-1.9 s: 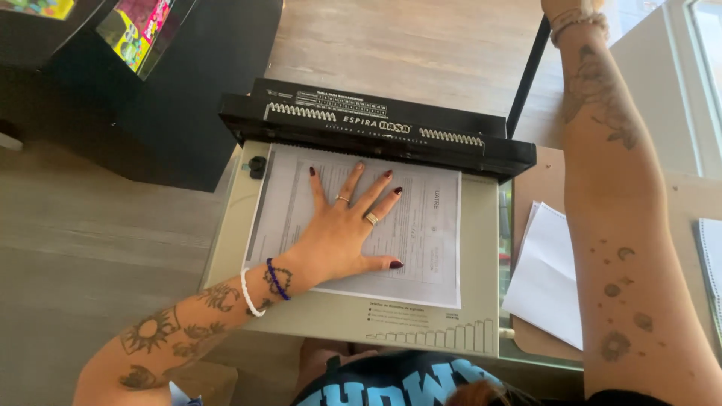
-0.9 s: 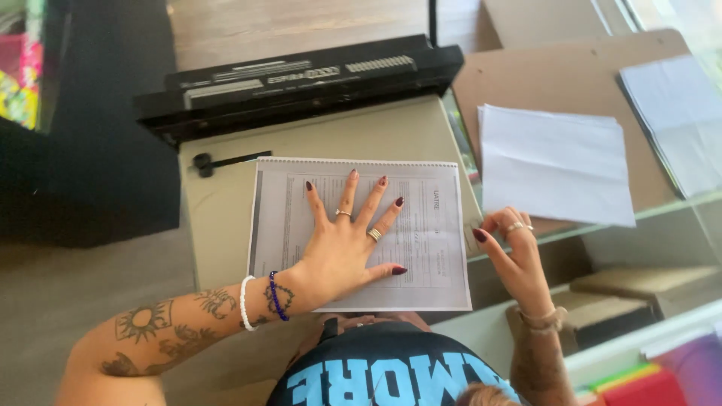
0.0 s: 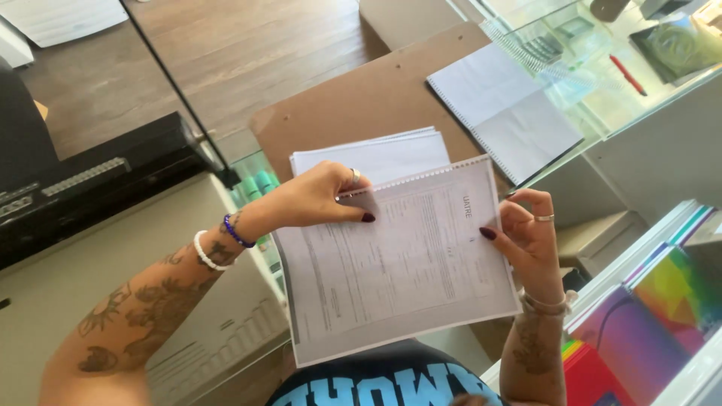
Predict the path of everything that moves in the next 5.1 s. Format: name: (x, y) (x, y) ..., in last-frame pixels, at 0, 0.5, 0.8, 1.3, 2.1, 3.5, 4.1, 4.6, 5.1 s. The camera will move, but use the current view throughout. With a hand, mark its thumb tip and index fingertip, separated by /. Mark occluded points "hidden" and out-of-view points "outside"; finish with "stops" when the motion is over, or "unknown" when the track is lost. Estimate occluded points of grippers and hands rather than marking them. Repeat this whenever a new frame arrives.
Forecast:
printed form sheet with dark margin stripe: (397, 259) (609, 56) (511, 90) (506, 111) (505, 114) (505, 114) hidden hidden hidden
printed invoice sheet: (378, 155) (378, 155) (378, 155) (378, 155) (392, 186) (108, 341) (9, 373) (51, 339) (60, 328)
left hand: (364, 219)/(378, 206) (420, 172)/(422, 116) (351, 221)/(343, 173) (315, 217)/(307, 175) (328, 224)/(323, 185) (129, 388)/(178, 365) outside (127, 338)/(79, 277) (134, 324)/(79, 265)
right hand: (479, 233)/(507, 198) (657, 115)/(642, 94) (569, 123)/(548, 113) (571, 153)/(537, 133) (461, 237)/(448, 217) (285, 304)/(248, 331) (207, 322)/(172, 338) (234, 300)/(196, 299) (212, 295)/(169, 277)

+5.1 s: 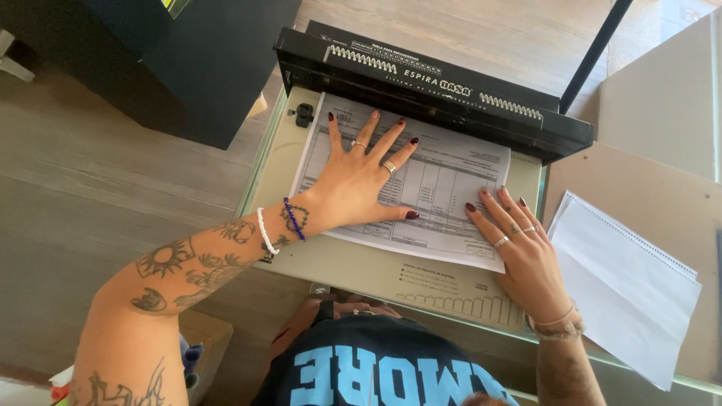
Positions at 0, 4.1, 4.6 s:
black binding machine lever: (593, 54) hidden (583, 100)
left hand: (411, 214)/(413, 143) (425, 265)/(434, 196) (422, 276)/(431, 200)

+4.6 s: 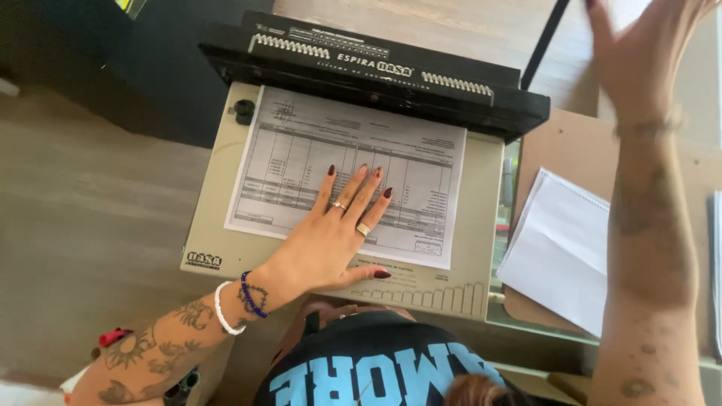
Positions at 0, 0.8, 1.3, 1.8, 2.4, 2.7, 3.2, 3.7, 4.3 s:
printed invoice sheet: (347, 178) (334, 192) (483, 283) outside outside stops
printed invoice sheet: (561, 248) (561, 248) (561, 248) (561, 248) (561, 248) (561, 248) outside outside (411, 206)
left hand: (385, 275)/(389, 197) (349, 246)/(376, 216) (481, 395)/(537, 341) (525, 296)/(574, 236) (516, 275)/(563, 223) (532, 273)/(566, 224) (540, 283)/(581, 234) (581, 308)/(553, 306) (379, 262)/(389, 265)
right hand: (590, 0)/outside (460, 255)/(466, 232) (581, 360)/(583, 332) outside outside (621, 354)/(658, 318) (665, 356)/(645, 350) (675, 334)/(668, 344) (446, 323)/(461, 283)

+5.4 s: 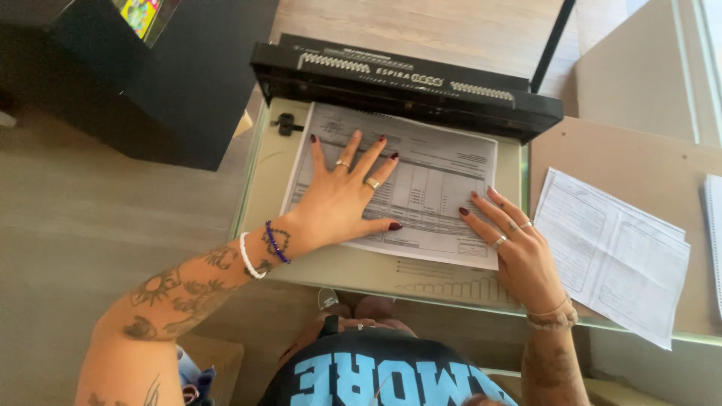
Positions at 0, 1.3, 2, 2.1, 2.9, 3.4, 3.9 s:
left hand: (395, 226)/(392, 161) (404, 209)/(401, 139) (389, 205)/(390, 136) (388, 204)/(387, 136) (390, 197)/(381, 143) stops
right hand: (485, 233)/(464, 215) (504, 199)/(486, 174) (463, 225)/(471, 175) (466, 262)/(474, 179) (464, 193)/(471, 148) (460, 199)/(461, 158) (466, 192)/(462, 159)

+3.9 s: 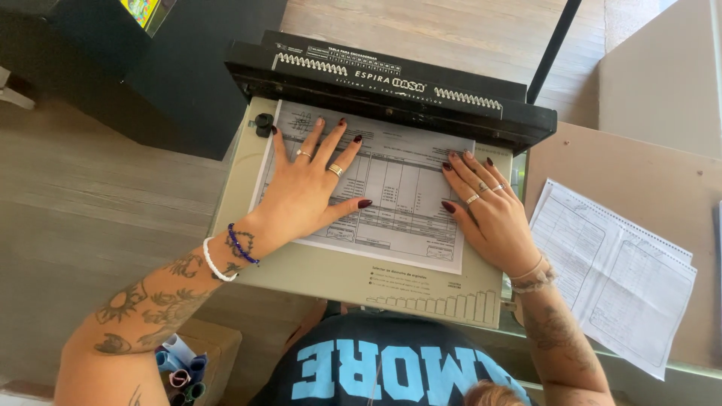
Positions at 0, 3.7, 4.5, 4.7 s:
printed invoice sheet: (363, 186) (353, 188) (362, 221) (369, 247)
black binding machine lever: (552, 51) hidden (531, 76) (531, 76)
left hand: (365, 201)/(356, 142) (383, 213)/(385, 143) (394, 249)/(393, 178) (399, 277)/(407, 204)

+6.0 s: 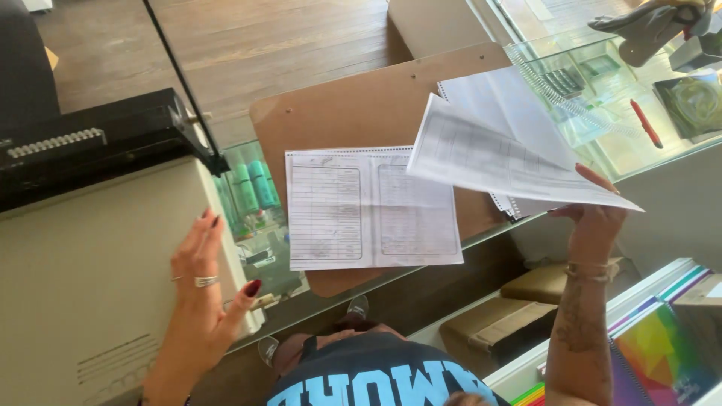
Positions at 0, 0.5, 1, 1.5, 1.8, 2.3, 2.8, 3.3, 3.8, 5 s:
printed invoice sheet: (508, 158) (523, 138) (517, 137) stops
creased sheet with two printed tables: (372, 210) (372, 210) (372, 210) (372, 210) (372, 210) (372, 214) (376, 214) (372, 206) (362, 212) (90, 313)
left hand: (253, 288)/(222, 224) (252, 273)/(209, 219) (254, 268)/(209, 216) (258, 267)/(216, 214) (258, 267)/(217, 216) (256, 268)/(214, 218) (276, 279)/(245, 226) (415, 294)/(407, 236) (354, 275)/(368, 237) outside
right hand: (589, 182)/(580, 171) (551, 177)/(590, 171) (536, 184)/(597, 172) (539, 191)/(574, 170) (562, 183)/(594, 168) (433, 285)/(424, 236) (442, 264)/(432, 258) (420, 261)/(417, 271) (381, 279)/(379, 291) (209, 325)/(177, 329)

